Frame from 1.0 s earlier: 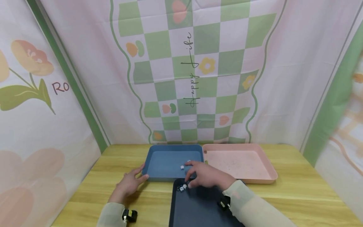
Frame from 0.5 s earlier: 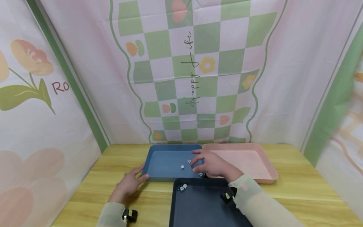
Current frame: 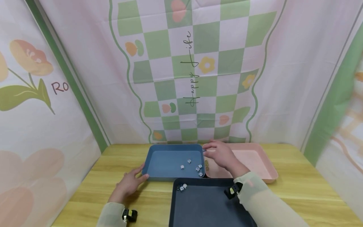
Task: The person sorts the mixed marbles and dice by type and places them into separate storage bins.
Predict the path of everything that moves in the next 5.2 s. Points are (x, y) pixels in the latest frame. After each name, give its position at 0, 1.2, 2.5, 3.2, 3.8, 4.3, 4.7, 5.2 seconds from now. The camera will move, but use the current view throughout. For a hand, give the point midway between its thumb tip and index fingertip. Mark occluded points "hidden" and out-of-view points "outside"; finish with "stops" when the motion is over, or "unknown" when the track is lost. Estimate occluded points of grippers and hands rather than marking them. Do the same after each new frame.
dark blue marble: (204, 151) (215, 146) (209, 160) stops
right hand: (210, 151) (221, 143) (218, 144) (203, 155) (193, 171) (191, 188) (194, 191) (197, 189)

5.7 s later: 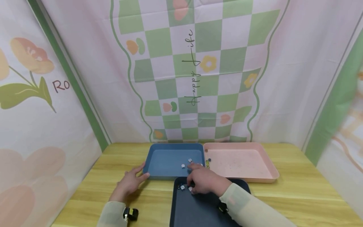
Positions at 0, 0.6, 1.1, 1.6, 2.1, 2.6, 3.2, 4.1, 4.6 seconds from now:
white die: (191, 189) (190, 189) (189, 185) (188, 175) (192, 157) (195, 151) (196, 160) (197, 167) (197, 167)
right hand: (199, 190) (199, 190) (198, 186) (196, 177) (199, 158) (202, 152) (203, 149) (202, 152) (190, 172)

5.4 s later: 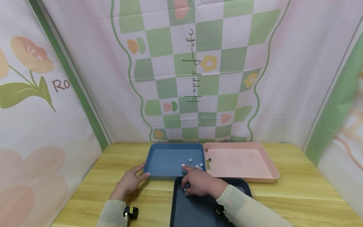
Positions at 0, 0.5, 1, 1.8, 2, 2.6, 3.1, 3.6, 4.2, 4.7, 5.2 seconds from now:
white die: (185, 189) (187, 190) (189, 192) (189, 190) (189, 188) (189, 182) (198, 158) (210, 148) (211, 147) (202, 151) (188, 171)
right hand: (192, 192) (195, 192) (196, 194) (196, 193) (195, 191) (196, 183) (204, 159) (216, 147) (217, 147) (210, 150) (206, 150)

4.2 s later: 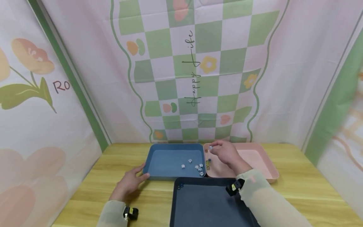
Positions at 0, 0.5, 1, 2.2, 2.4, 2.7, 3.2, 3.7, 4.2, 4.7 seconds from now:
white die: (210, 148) (202, 152) (188, 172) stops
right hand: (217, 147) (210, 151) (205, 151) (188, 183) (187, 187) (188, 190) (189, 190) (196, 187) stops

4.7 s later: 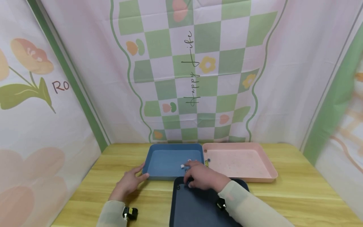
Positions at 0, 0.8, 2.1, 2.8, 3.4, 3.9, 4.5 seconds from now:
blue glass marble: (187, 185) (195, 156) (209, 163) stops
right hand: (195, 185) (202, 157) (221, 142) (215, 146) (199, 160) (190, 184) (187, 190)

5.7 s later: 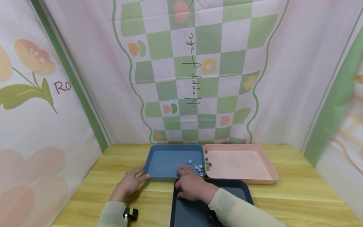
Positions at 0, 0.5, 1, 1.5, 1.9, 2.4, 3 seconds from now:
dark glass marble: (179, 191) (179, 187) (184, 175) (192, 164) (202, 154) (211, 148) (213, 158)
right hand: (186, 196) (186, 187) (192, 176) (199, 164) (209, 153) (219, 147) unknown

